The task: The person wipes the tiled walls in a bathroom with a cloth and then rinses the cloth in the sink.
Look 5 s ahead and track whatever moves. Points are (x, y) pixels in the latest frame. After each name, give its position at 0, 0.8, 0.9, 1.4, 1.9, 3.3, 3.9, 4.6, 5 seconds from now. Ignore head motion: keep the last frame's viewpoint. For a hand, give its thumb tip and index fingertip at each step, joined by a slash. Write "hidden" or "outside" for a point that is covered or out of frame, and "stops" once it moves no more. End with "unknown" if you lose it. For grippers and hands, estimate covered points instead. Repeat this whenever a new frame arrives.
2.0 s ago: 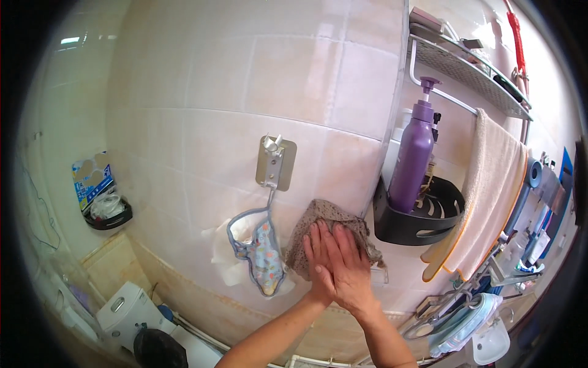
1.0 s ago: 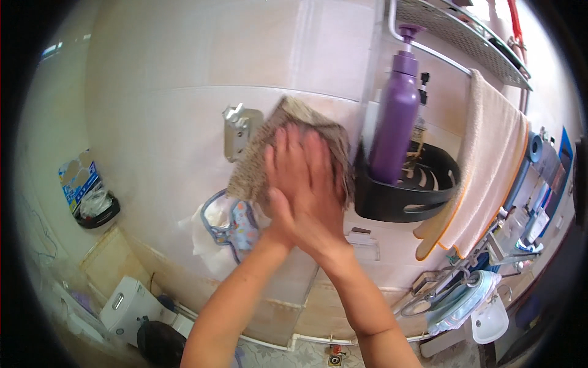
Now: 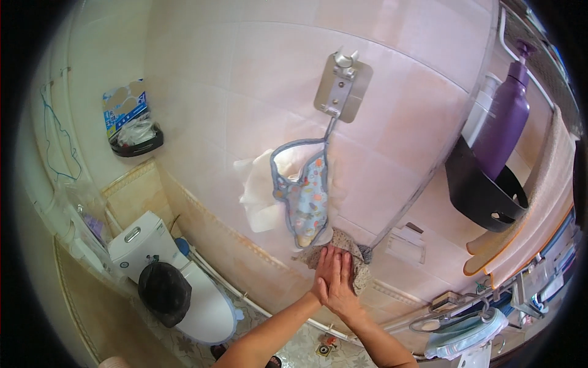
brown speckled cleaning cloth: (338, 259) (245, 198) (248, 193) (264, 164) (273, 121) (269, 104) (248, 124) (233, 144) (232, 164)
left hand: (349, 272)/(346, 250) (281, 224)/(278, 200) (275, 220)/(276, 197) (279, 186)/(281, 169) (291, 145)/(302, 122) (306, 137)/(313, 103) (283, 138)/(277, 102) (254, 157)/(251, 129) (255, 172)/(250, 147)
right hand: (319, 280)/(333, 255) (252, 233)/(255, 210) (257, 233)/(261, 209) (256, 198)/(277, 173) (256, 144)/(283, 118) (254, 108)/(299, 95) (240, 132)/(259, 107) (220, 153)/(232, 130) (221, 168)/(230, 146)

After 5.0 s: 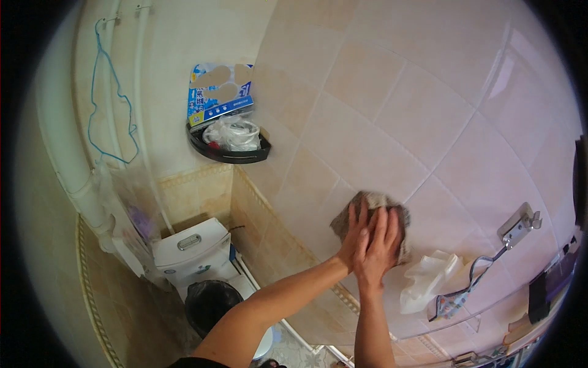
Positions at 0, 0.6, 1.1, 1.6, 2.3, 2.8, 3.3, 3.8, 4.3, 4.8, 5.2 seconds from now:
brown speckled cleaning cloth: (372, 224) (349, 243) (349, 230) (345, 215) (361, 186) (359, 151) (351, 101) (350, 126) (478, 108) (521, 127) (550, 127)
left hand: (386, 235)/(391, 210) (355, 252)/(353, 229) (354, 238)/(355, 217) (352, 225)/(355, 200) (360, 195)/(358, 167) (352, 153)/(347, 124) (347, 108)/(339, 79) (358, 135)/(348, 103) (470, 106)/(474, 69) (511, 139)/(524, 105) (543, 130)/(551, 106)
right hand: (366, 229)/(383, 210) (342, 248)/(348, 231) (346, 235)/(353, 218) (342, 218)/(348, 197) (342, 180)/(354, 157) (332, 144)/(340, 118) (324, 94)/(331, 71) (327, 127)/(334, 99) (465, 90)/(477, 62) (518, 115)/(524, 82) unknown

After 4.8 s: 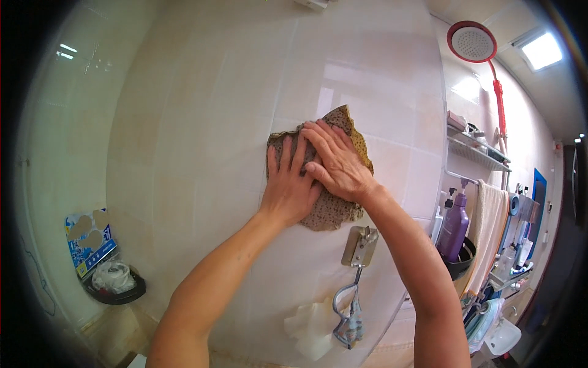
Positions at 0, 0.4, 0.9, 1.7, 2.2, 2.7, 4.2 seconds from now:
brown speckled cleaning cloth: (321, 170) (357, 144) (384, 143) (404, 132) (394, 180) (392, 200) (322, 147)
left hand: (319, 184)/(319, 148) (352, 151)/(355, 122) (380, 136)/(389, 107) (395, 124)/(407, 100) (387, 174)/(406, 150) (377, 207)/(403, 184) (313, 155)/(311, 117)
right hand: (308, 166)/(308, 130) (348, 130)/(357, 99) (384, 122)/(394, 100) (405, 105)/(419, 93) (394, 159)/(417, 142) (381, 192)/(407, 172) (302, 150)/(308, 107)

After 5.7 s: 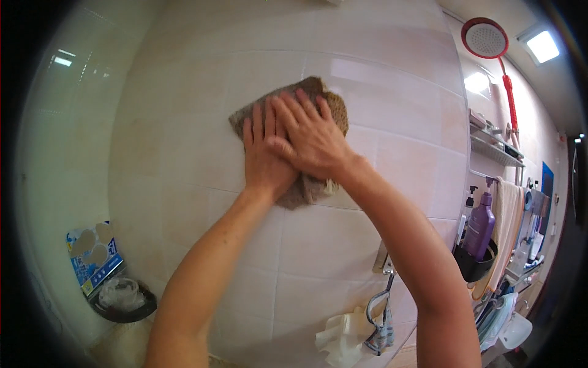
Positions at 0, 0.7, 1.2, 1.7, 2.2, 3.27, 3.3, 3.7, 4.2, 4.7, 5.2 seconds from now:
brown speckled cleaning cloth: (294, 140) (265, 168) (237, 169) (244, 189) (218, 148) (358, 158) (361, 160) (345, 175) (265, 240) (216, 260) (186, 223)
left hand: (298, 137)/(282, 102) (252, 168)/(246, 135) (217, 178)/(209, 148) (246, 210)/(222, 173) (209, 153)/(196, 120) (345, 166)/(341, 122) (351, 167)/(348, 123) (338, 190)/(332, 147) (268, 256)/(236, 227) (222, 277)/(190, 249) (189, 233)/(161, 207)
right hand: (270, 140)/(282, 96) (242, 171)/(246, 125) (210, 170)/(211, 134) (228, 199)/(221, 163) (196, 140)/(200, 109) (342, 148)/(344, 110) (348, 149)/(351, 111) (329, 176)/(335, 131) (246, 256)/(232, 216) (198, 276)/(183, 242) (163, 228)/(157, 197)

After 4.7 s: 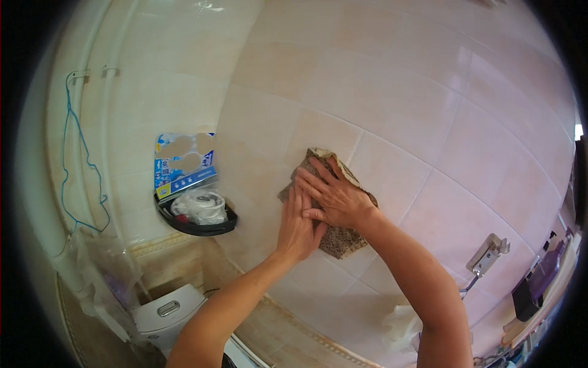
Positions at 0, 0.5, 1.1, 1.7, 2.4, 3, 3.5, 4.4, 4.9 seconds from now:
brown speckled cleaning cloth: (329, 201) (309, 156) (271, 178) (272, 242) (257, 265) (253, 270) (236, 261) (275, 258) (272, 182)
left hand: (324, 221)/(306, 182) (306, 167)/(286, 132) (263, 185)/(249, 164) (267, 245)/(252, 231) (254, 269)/(239, 254) (253, 275)/(240, 257) (226, 250)/(213, 234) (278, 264)/(260, 247) (267, 191)/(254, 168)
right hand: (304, 212)/(301, 173) (284, 153)/(286, 122) (259, 171)/(247, 160) (261, 242)/(249, 228) (249, 265)/(239, 255) (247, 270)/(235, 258) (220, 241)/(213, 230) (273, 262)/(257, 247) (260, 181)/(252, 162)

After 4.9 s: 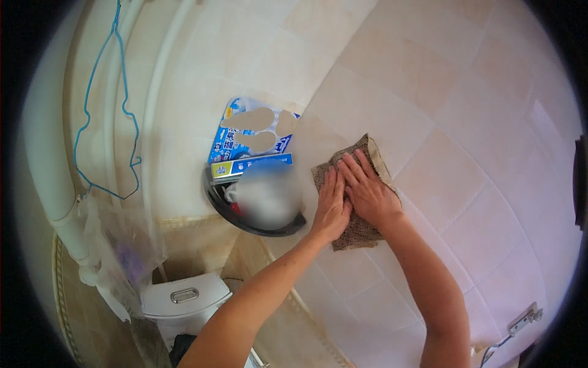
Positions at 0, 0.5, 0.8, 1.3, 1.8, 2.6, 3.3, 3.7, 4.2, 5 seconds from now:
brown speckled cleaning cloth: (356, 192) (367, 153) (385, 126) (371, 118) (365, 110) (449, 84) (485, 113) (522, 179) (513, 174) (561, 218)
left hand: (345, 199)/(339, 170) (358, 154)/(347, 125) (372, 130)/(364, 99) (362, 119)/(352, 92) (358, 112)/(347, 86) (438, 77)/(434, 50) (481, 108)/(477, 76) (517, 181)/(526, 147) (517, 172)/(512, 133) (563, 212)/(571, 185)
right hand: (345, 188)/(341, 164) (359, 142)/(353, 119) (375, 113)/(373, 90) (364, 104)/(358, 84) (359, 93)/(357, 74) (448, 62)/(448, 41) (488, 90)/(489, 67) (529, 164)/(536, 136) unknown

